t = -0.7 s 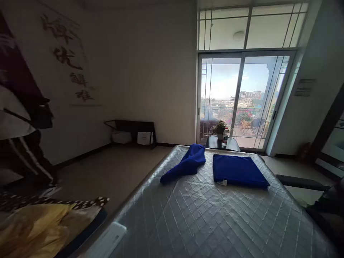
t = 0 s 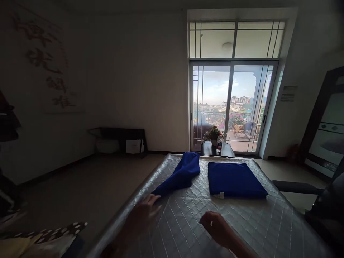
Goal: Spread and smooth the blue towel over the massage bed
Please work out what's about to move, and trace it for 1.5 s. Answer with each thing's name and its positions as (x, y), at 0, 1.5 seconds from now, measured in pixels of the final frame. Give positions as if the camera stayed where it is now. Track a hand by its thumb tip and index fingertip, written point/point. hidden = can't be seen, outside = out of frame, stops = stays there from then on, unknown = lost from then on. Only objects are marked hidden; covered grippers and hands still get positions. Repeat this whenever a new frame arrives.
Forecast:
left hand: (161, 202)/(162, 195) (161, 189)/(158, 194)
right hand: (207, 225)/(203, 233) (198, 218)/(192, 223)

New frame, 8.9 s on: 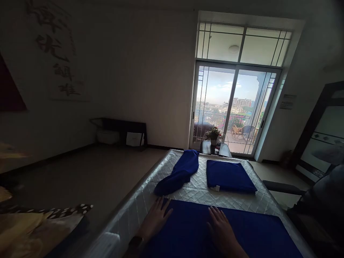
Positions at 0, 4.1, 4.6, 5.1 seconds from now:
blue towel: (215, 233) (214, 226) (218, 224) (218, 229)
left hand: (172, 210)/(170, 199) (209, 219)/(208, 207) (170, 211)/(173, 201) (169, 210)/(170, 199)
right hand: (207, 224)/(207, 210) (264, 234)/(257, 226) unknown

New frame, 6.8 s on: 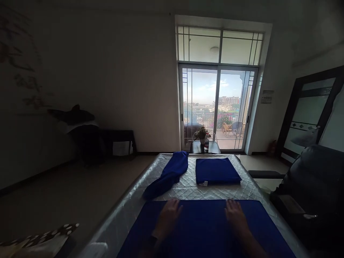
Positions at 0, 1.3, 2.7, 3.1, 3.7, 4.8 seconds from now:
blue towel: (204, 226) (206, 217) (204, 228) (203, 226) (204, 230) (206, 230)
left hand: (181, 207)/(180, 200) (157, 212)/(154, 205) (203, 212)/(201, 203) (163, 219)/(169, 210) (179, 215)/(176, 206) (159, 212)/(157, 202)

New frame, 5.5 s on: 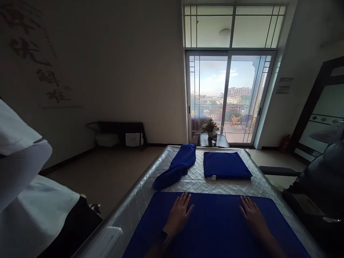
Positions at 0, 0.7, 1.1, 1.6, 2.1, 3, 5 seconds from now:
blue towel: (213, 222) (213, 225) (213, 229) (212, 222) stops
left hand: (193, 206)/(190, 195) (164, 201)/(162, 193) (212, 209)/(210, 199) (173, 205)/(172, 194) unknown

